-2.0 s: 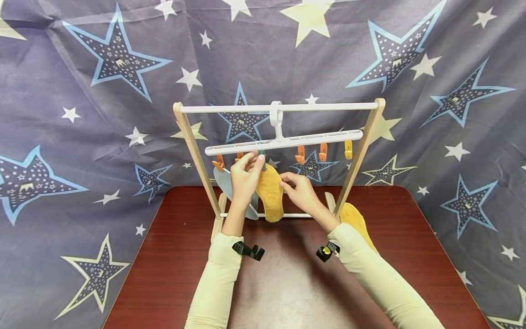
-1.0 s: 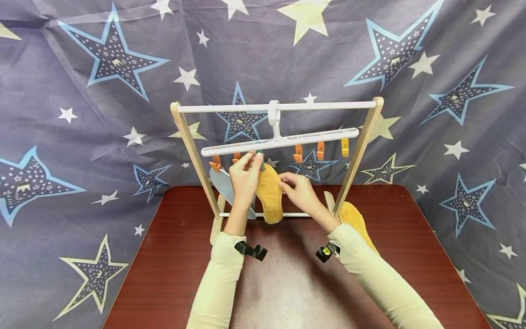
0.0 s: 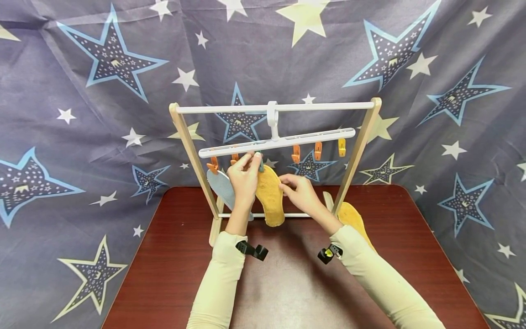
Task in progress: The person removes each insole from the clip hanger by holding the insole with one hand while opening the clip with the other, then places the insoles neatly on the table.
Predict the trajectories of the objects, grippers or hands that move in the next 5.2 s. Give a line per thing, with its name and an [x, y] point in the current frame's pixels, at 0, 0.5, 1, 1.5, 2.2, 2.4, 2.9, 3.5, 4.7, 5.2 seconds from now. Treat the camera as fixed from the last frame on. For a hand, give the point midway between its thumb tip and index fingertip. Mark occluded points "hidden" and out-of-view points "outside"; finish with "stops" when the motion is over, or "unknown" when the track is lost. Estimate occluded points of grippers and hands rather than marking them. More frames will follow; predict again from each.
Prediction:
yellow insole: [270, 195] [274, 196] [282, 199] [298, 200] [323, 204] [330, 203] [347, 207] [363, 214] [364, 226] [363, 227]
right hand: [271, 183] [275, 185] [283, 187] [301, 189] [327, 193] [333, 194] [350, 196] [365, 200] [365, 208] [362, 207]

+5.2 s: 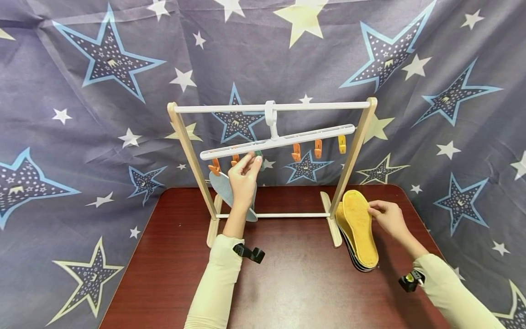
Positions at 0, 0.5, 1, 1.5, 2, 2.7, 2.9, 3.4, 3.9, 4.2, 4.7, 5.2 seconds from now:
right hand: [359, 207] [357, 208] [355, 208] [354, 210] [352, 211] [351, 211] [351, 211] [350, 212] [349, 213] [349, 213] [350, 215] [352, 217]

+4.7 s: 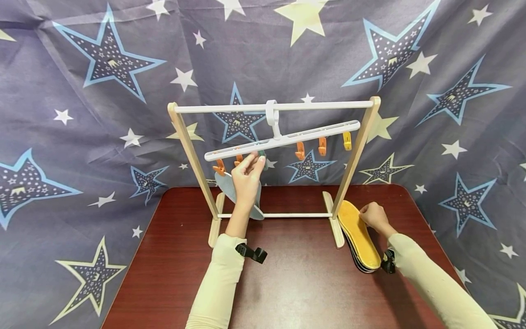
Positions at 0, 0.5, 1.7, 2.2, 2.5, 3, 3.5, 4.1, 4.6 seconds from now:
left hand: [254, 156] [255, 155] [255, 156] [255, 156] [254, 155] [254, 156] [254, 157] [250, 161] [242, 169]

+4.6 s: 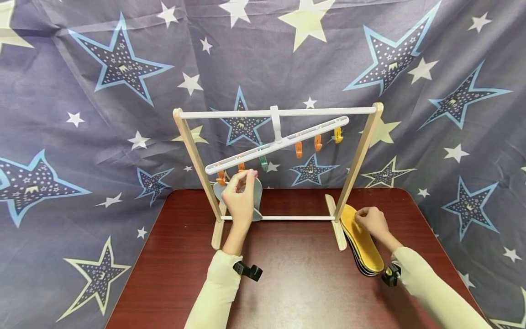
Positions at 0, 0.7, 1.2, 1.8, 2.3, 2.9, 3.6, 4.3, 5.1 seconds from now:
left hand: [246, 170] [231, 167] [238, 165] [233, 161] [233, 163] [234, 165] [240, 166] stops
right hand: [348, 215] [327, 207] [308, 198] [285, 187] [265, 186] [261, 190] [265, 192] stops

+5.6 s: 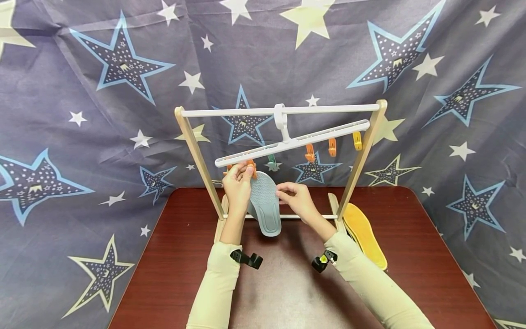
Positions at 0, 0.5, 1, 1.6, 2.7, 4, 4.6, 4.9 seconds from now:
light blue insole: [265, 203] [266, 204] [266, 206] [267, 207] [267, 207] [275, 211] [283, 211] [289, 209]
right hand: [268, 191] [269, 191] [269, 191] [270, 192] [269, 193] [279, 196] [289, 197] [294, 196]

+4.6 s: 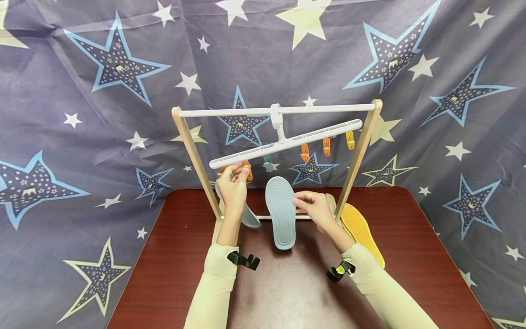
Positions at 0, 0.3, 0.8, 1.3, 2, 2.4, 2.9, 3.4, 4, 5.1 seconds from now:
light blue insole: [281, 212] [287, 210] [294, 207] [311, 198] [340, 195] [357, 199] [371, 211] [373, 222] [372, 224] [367, 224]
right hand: [286, 198] [291, 196] [299, 195] [316, 185] [344, 184] [362, 187] [373, 197] [377, 207] [375, 207] [370, 206]

